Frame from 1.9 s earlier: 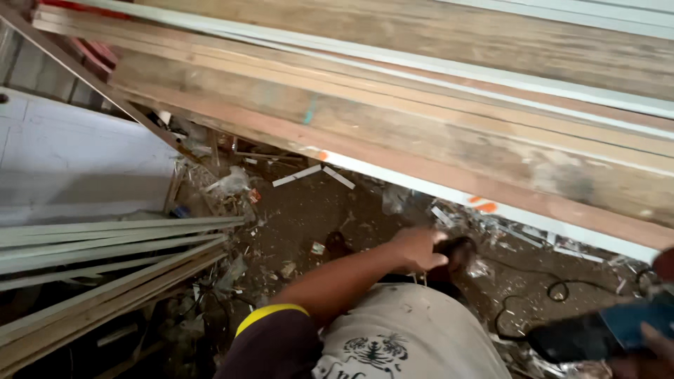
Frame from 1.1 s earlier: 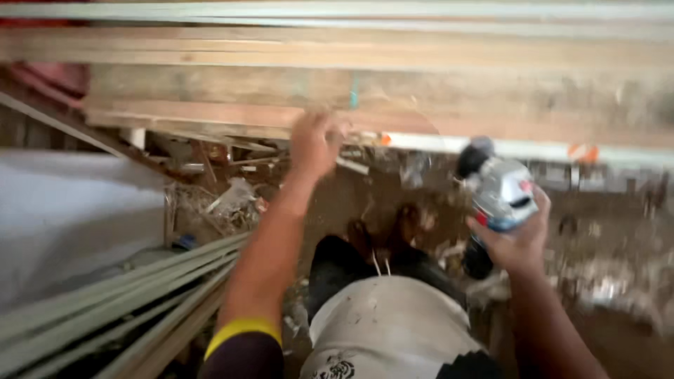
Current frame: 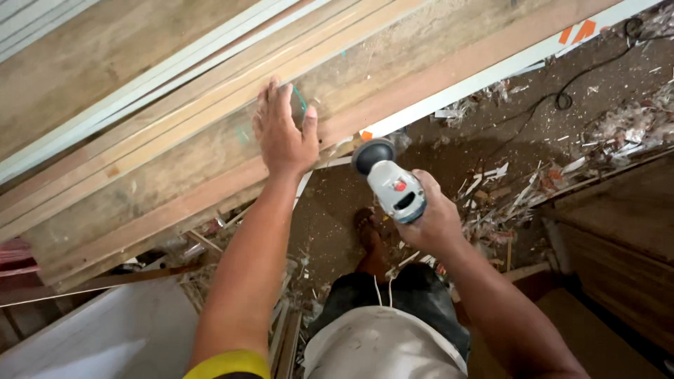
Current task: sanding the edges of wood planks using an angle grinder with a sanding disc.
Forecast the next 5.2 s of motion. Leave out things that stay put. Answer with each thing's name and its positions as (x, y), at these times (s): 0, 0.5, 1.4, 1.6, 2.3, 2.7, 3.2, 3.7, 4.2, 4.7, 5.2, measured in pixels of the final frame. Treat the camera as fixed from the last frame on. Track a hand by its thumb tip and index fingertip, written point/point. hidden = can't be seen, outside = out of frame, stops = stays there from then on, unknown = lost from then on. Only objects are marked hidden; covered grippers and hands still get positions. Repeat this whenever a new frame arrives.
angle grinder with sanding disc: (394, 189) (435, 163) (402, 176) (403, 175) (426, 161) (362, 200) (410, 171) (535, 123) (435, 154) (459, 147) (631, 78)
left hand: (312, 111)/(289, 85) (333, 114)/(290, 81) (319, 109)/(288, 78) (320, 111)/(288, 78) (317, 107)/(285, 77) (307, 110)/(278, 79) (318, 110)/(283, 78) (326, 114)/(285, 79) (321, 112)/(284, 79) (339, 133)/(286, 78) (350, 130)/(287, 76)
right hand: (393, 215)/(415, 170) (428, 194)/(460, 155) (403, 208)/(426, 164) (406, 209)/(423, 168) (424, 183)/(448, 152) (376, 226)/(385, 183) (415, 194)/(430, 163) (503, 143)/(559, 113) (431, 187)/(455, 149) (451, 175)/(481, 138) (628, 89)/(652, 68)

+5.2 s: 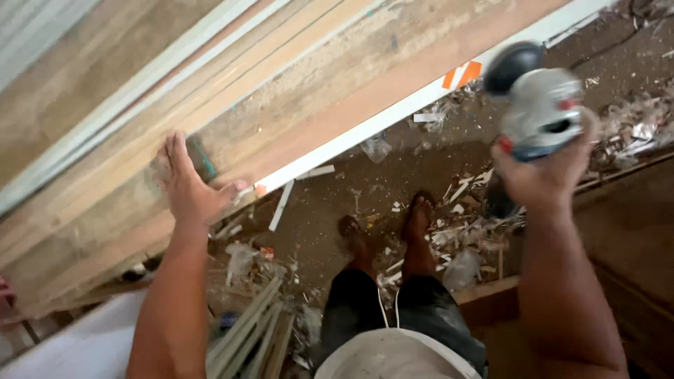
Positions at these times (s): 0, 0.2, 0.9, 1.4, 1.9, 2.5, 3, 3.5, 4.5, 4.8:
angle grinder with sanding disc: (537, 116) (519, 126) (338, 201) (550, 105) (517, 113) (510, 110) outside (548, 95) outside outside
left hand: (246, 179)/(178, 131) (232, 172)/(176, 130) (225, 168)/(178, 132) (275, 165)/(209, 134) (285, 174)/(221, 135) (318, 137)/(268, 110) (343, 112)/(297, 91) (347, 119)/(302, 92) (353, 108)/(307, 87) (356, 108)/(305, 91)
right hand: (532, 129)/(561, 104) (483, 156)/(553, 119) (345, 218)/(358, 185) (511, 134)/(586, 93) (493, 154)/(551, 110) (498, 156)/(542, 109) outside (546, 137)/(586, 87) outside outside

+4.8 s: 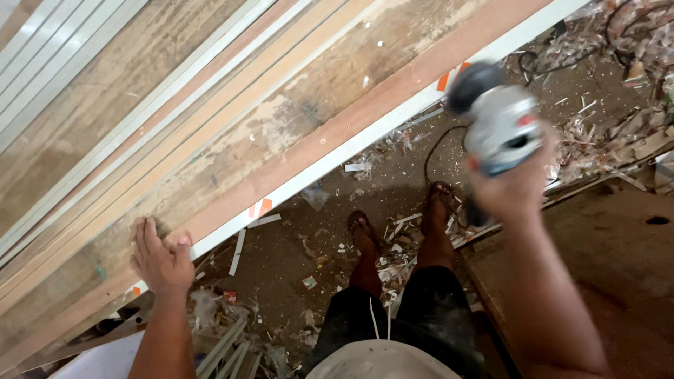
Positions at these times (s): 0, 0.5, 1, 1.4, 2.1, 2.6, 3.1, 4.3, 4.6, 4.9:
angle grinder with sanding disc: (499, 128) (327, 231) (516, 117) (575, 95) (301, 250) (370, 200) (530, 119) (491, 135) (552, 122) (411, 203)
long reddish plank with white edge and orange lettering: (342, 139) (342, 139) (367, 121) (373, 118) (308, 162) (309, 160) (317, 161) (314, 163) (305, 171) (265, 197)
left hand: (182, 236)/(149, 220) (183, 236)/(150, 220) (279, 192)/(248, 170) (328, 173)/(316, 163) (224, 240)/(210, 231) (225, 240)/(211, 231) (223, 241)/(212, 237) (224, 242)/(211, 235) (212, 251)/(198, 245) (174, 276)/(157, 268)
right hand: (469, 161)/(529, 125) (349, 255)/(339, 208) (494, 156)/(553, 114) (530, 128)/(610, 81) (318, 267)/(320, 231) (367, 235)/(395, 196) (493, 153)/(560, 117) (476, 173)/(526, 131) (509, 153)/(579, 123) (402, 238)/(437, 202)

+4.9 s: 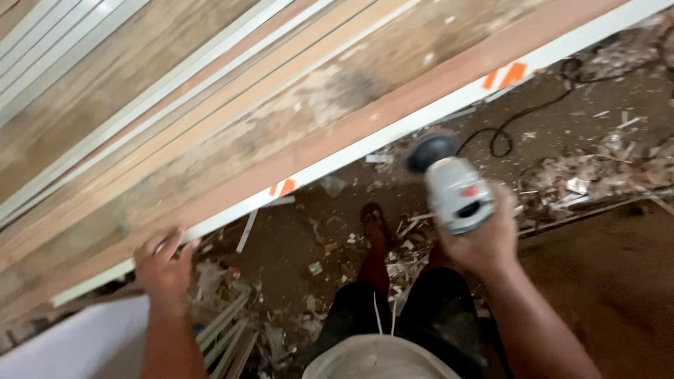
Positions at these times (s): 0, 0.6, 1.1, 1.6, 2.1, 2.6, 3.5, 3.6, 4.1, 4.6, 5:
angle grinder with sanding disc: (456, 189) (360, 205) (517, 140) (665, 82) (416, 176) (602, 106) (425, 193) (396, 202) (453, 172) (658, 92) (613, 97)
long reddish plank with white edge and orange lettering: (295, 171) (337, 142) (363, 131) (369, 131) (365, 126) (378, 128) (355, 134) (350, 140) (354, 141) (377, 128) (381, 123)
left hand: (198, 238)/(182, 229) (252, 187)/(237, 171) (246, 183)/(236, 170) (250, 179)/(241, 165) (250, 182)/(237, 169) (254, 182)/(243, 167) (279, 199)/(269, 189) (273, 205)/(258, 190) (282, 175)/(256, 154) stops
right hand: (442, 225)/(485, 191) (373, 231)/(383, 189) (494, 175)/(548, 138) (599, 119)/outside (429, 206)/(444, 166) (570, 151)/(644, 108) (433, 227)/(448, 187) (410, 232)/(420, 189) (447, 204)/(480, 167) (601, 129)/outside (555, 140)/(635, 95)

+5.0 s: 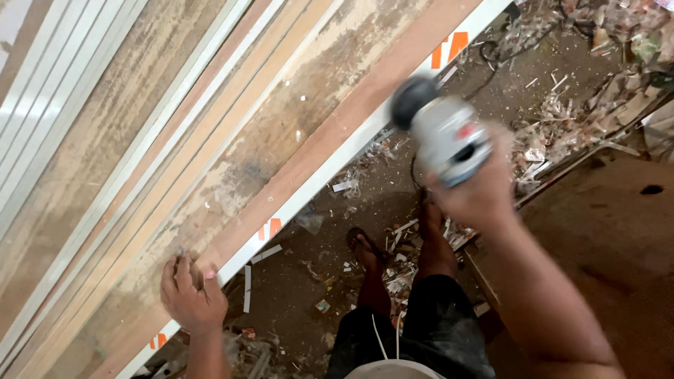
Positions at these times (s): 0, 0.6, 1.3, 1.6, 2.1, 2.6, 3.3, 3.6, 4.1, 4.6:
angle grinder with sanding disc: (449, 137) (392, 188) (555, 103) (411, 208) (331, 245) (430, 163) (374, 203) (363, 209) (540, 65) (448, 132)
long reddish plank with white edge and orange lettering: (295, 187) (308, 173) (331, 149) (299, 178) (278, 203) (303, 185) (301, 183) (305, 176) (336, 147) (317, 162)
left hand: (206, 271)/(188, 256) (206, 270)/(188, 256) (290, 225)/(274, 214) (228, 284)/(208, 277) (221, 257)/(197, 233) (227, 254)/(207, 231) (228, 253)/(207, 231) (233, 248)/(207, 229) (284, 196)/(249, 180) (254, 204)/(246, 174)
right hand: (422, 182)/(461, 134) (404, 225)/(414, 178) (514, 145)/(581, 99) (410, 243)/(438, 197) (342, 271)/(351, 230) (421, 198)/(460, 154) (372, 237)/(398, 193) (371, 239)/(385, 195) (510, 111)/(579, 54) (454, 151)/(476, 121)

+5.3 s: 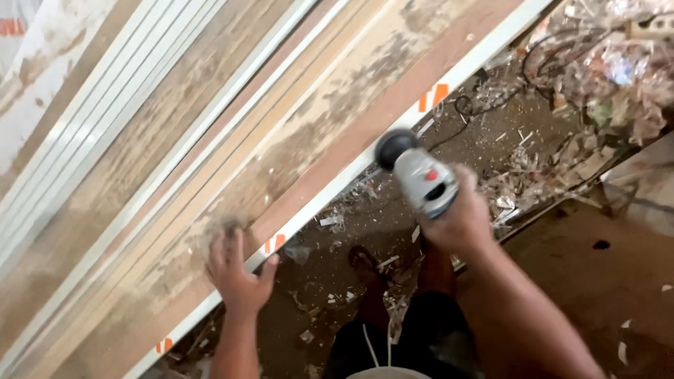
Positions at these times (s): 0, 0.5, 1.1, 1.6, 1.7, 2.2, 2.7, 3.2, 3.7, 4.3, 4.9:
angle grinder with sanding disc: (422, 179) (509, 134) (317, 274) (350, 240) (368, 228) (473, 141) (389, 203) (428, 172) (531, 108) (363, 234) (453, 159)
long reddish plank with white edge and orange lettering: (321, 184) (336, 170) (276, 223) (299, 207) (302, 207) (308, 199) (304, 202) (312, 188) (332, 175) (304, 197) (329, 179)
left hand: (281, 252)/(244, 227) (310, 217)/(297, 210) (220, 267)/(199, 251) (213, 263)/(205, 258) (212, 262)/(206, 259) (211, 263)/(207, 260) (211, 263)/(208, 259) (211, 263)/(205, 259) (312, 221)/(291, 209) (265, 267)/(242, 250) (275, 227)/(254, 211)
right hand: (415, 208)/(450, 169) (480, 168)/(533, 133) (332, 293)/(331, 256) (359, 266)/(368, 228) (374, 256)/(387, 215) (451, 173)/(496, 138) (394, 237)/(413, 193) (429, 212)/(454, 165) (505, 146)/(552, 108) (373, 257)/(380, 223) (444, 190)/(480, 151)

